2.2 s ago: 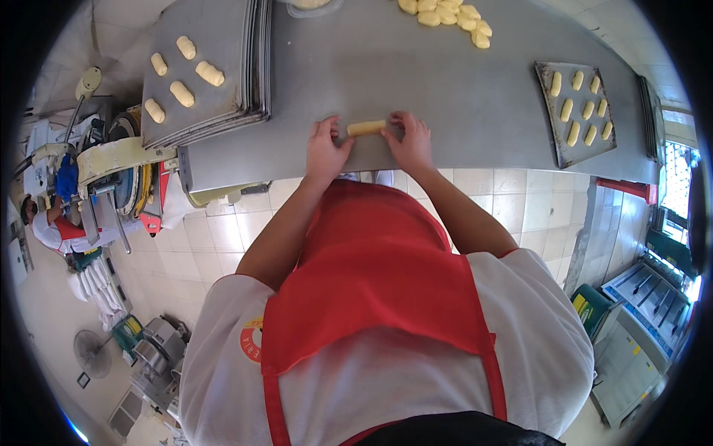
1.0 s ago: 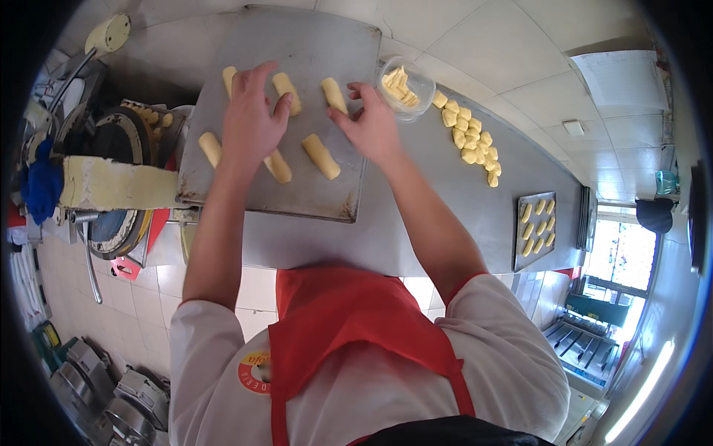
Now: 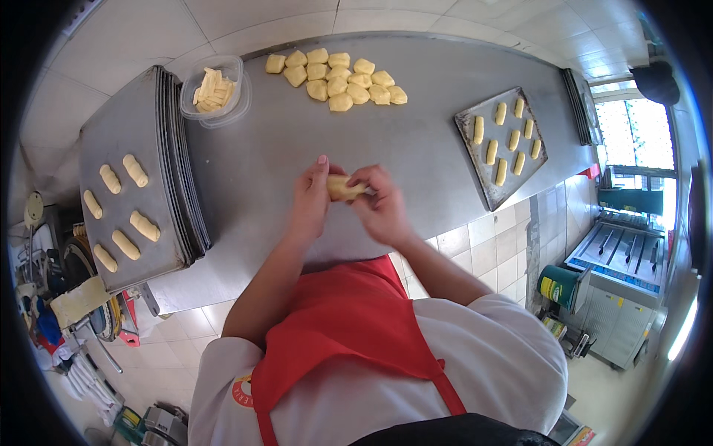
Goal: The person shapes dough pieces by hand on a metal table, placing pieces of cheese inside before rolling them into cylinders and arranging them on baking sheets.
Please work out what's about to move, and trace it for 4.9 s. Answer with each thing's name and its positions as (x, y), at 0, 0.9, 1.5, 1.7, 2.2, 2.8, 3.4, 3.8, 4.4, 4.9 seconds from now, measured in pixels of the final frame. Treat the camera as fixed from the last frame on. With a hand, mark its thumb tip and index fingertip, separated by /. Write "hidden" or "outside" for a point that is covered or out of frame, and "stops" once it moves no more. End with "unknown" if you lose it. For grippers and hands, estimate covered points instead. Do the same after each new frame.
yellow dough piece: (344, 187) (297, 201) (301, 200) (301, 203) (293, 220) (293, 220) (299, 207) (301, 210) stops
left hand: (319, 160)/(332, 174) (283, 235)/(278, 219) (297, 254)/(295, 228) (302, 263)/(295, 234) (220, 89)/(219, 83) (219, 94)/(213, 93) (286, 193)/(280, 181) (293, 211)/(289, 192) (292, 220)/(291, 199) (294, 222)/(296, 200)
right hand: (359, 188)/(353, 180) (306, 240)/(299, 227) (331, 246)/(314, 218) (331, 253)/(311, 232) (356, 235)/(344, 226) (357, 221)/(348, 212) (299, 190)/(296, 174) (307, 211)/(301, 195) (306, 220)/(303, 204) (306, 220)/(302, 204)

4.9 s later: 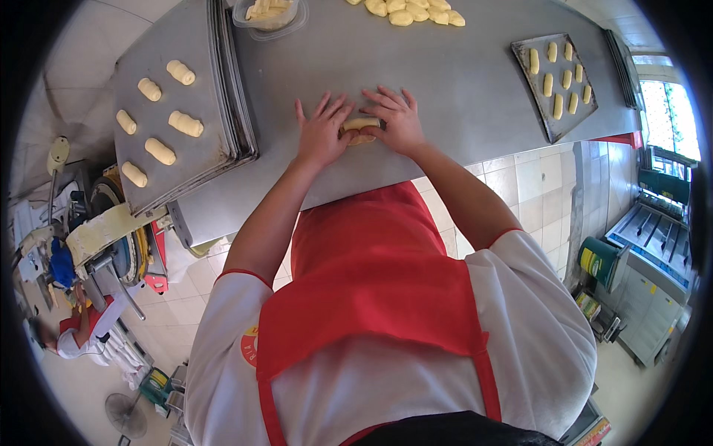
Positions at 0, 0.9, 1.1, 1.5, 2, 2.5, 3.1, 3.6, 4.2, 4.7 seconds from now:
yellow dough piece: (361, 128) (363, 139) (360, 132) (366, 138) (364, 140) (363, 147) (324, 132) (116, 58) (126, 70) (126, 70)
left hand: (353, 134)/(356, 112) (355, 145)/(353, 122) (355, 140)/(350, 117) (357, 151)/(352, 129) (360, 151)/(356, 130) (350, 163)/(335, 142) (305, 142)/(310, 108) (74, 253)/(56, 236) (146, 227)/(135, 190) (349, 151)/(366, 97)
right hand: (366, 132)/(362, 116) (369, 144)/(363, 122) (366, 146)/(360, 124) (369, 151)/(362, 127) (366, 150)/(360, 124) (375, 155)/(384, 134) (344, 143)/(323, 121) (128, 62)/(132, 38) (156, 62)/(154, 40) (406, 37)/(394, 26)

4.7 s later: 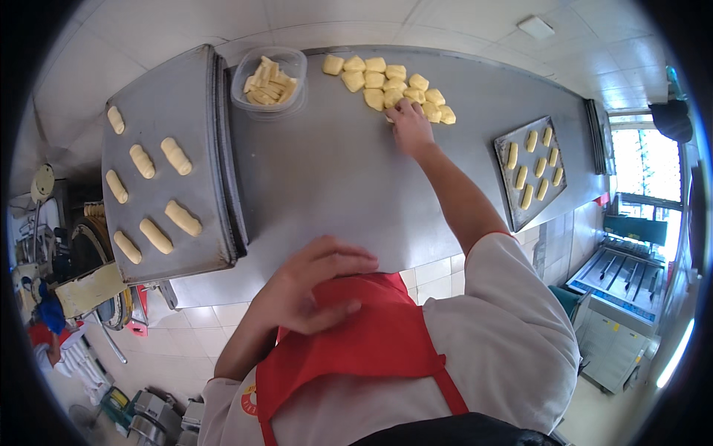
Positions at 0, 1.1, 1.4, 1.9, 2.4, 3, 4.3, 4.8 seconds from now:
yellow dough piece: (394, 114) (390, 181) (352, 213) (357, 218) (353, 225) (353, 225) (356, 226) (356, 234)
left hand: (352, 301)/(372, 264) (315, 225)/(314, 215) (354, 243)/(355, 224) (348, 268)/(348, 243) (252, 89)/(259, 83) (260, 89)/(262, 84) (345, 214)/(343, 195) (345, 232)/(348, 211)
right hand: (399, 128)/(390, 115) (390, 223)/(393, 212) (369, 234)/(365, 213) (376, 254)/(370, 231) (420, 207)/(415, 185) (417, 213)/(412, 192) (357, 216)/(357, 196) (360, 233)/(357, 214)

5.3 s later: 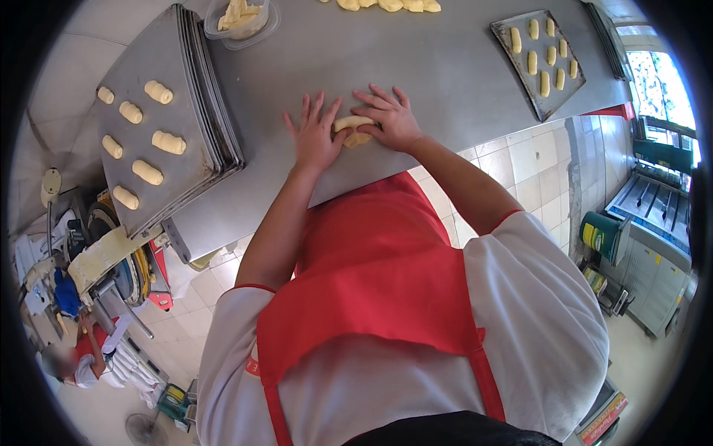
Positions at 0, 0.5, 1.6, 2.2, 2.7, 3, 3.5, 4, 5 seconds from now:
yellow dough piece: (354, 128) (361, 136) (360, 137) (365, 149) (359, 151) (248, 117) (131, 68) stops
yellow dough piece: outside outside outside outside outside outside outside outside (341, 73)
left hand: (348, 128)/(343, 108) (355, 142)/(353, 119) (355, 143)/(350, 121) (352, 161)/(335, 137) (348, 160)/(334, 132) (239, 126)/(209, 72) (98, 300)/(91, 252) (113, 261)/(130, 197) (311, 46)/(327, 64)
right hand: (363, 131)/(355, 112) (367, 144)/(359, 118) (363, 148)/(356, 119) (375, 157)/(381, 131) (379, 154)/(369, 135) (286, 120)/(261, 90) (143, 67)/(144, 42) (181, 43)/(184, 15) (344, 64)/(341, 53)

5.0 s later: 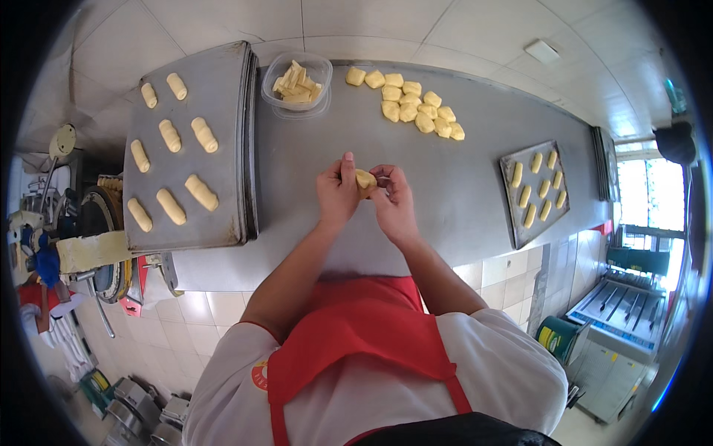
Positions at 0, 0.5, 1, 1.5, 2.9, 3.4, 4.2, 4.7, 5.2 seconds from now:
yellow dough piece: (364, 181) (474, 158) (373, 194) (370, 209) (372, 221) (372, 221) (369, 230) stops
pale cheese stick: hidden hidden hidden hidden (297, 98) (379, 154) (369, 209) hidden hidden
pale cheese stick: hidden hidden hidden hidden hidden (373, 175) (329, 166) stops
left hand: (352, 155)/(357, 174) (311, 197)/(330, 207) (361, 238)/(366, 222) (355, 263)/(361, 236) (293, 104)/(294, 94) (369, 152)/(369, 141) (362, 213)/(361, 200) (361, 230)/(366, 208) (361, 231)/(361, 208)
right hand: (373, 183)/(373, 171) (452, 217)/(467, 196) (381, 235)/(377, 215) (377, 262)/(377, 232) (436, 191)/(437, 193) (386, 162)/(387, 148) (371, 216)/(373, 201) (373, 233)/(374, 215) (369, 230)/(371, 212)

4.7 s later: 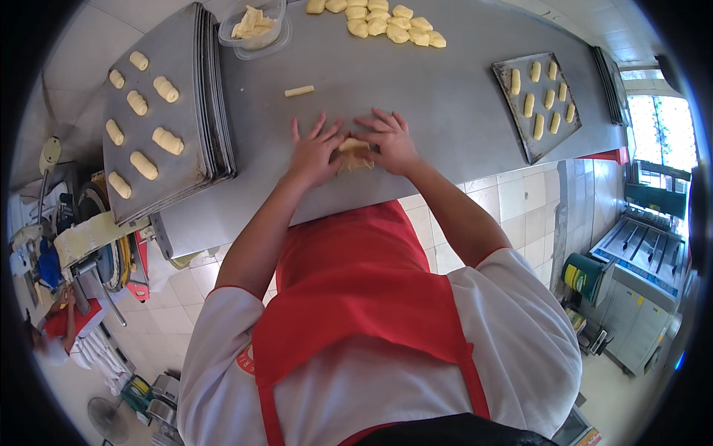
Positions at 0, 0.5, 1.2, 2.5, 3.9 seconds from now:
left hand: (348, 153)/(351, 129) (347, 154)/(345, 130) (338, 160)/(335, 136) (353, 174)/(351, 149) unknown
right hand: (362, 155)/(360, 136) (357, 152)/(356, 132) (347, 169)/(346, 143) (361, 176)/(357, 144) unknown

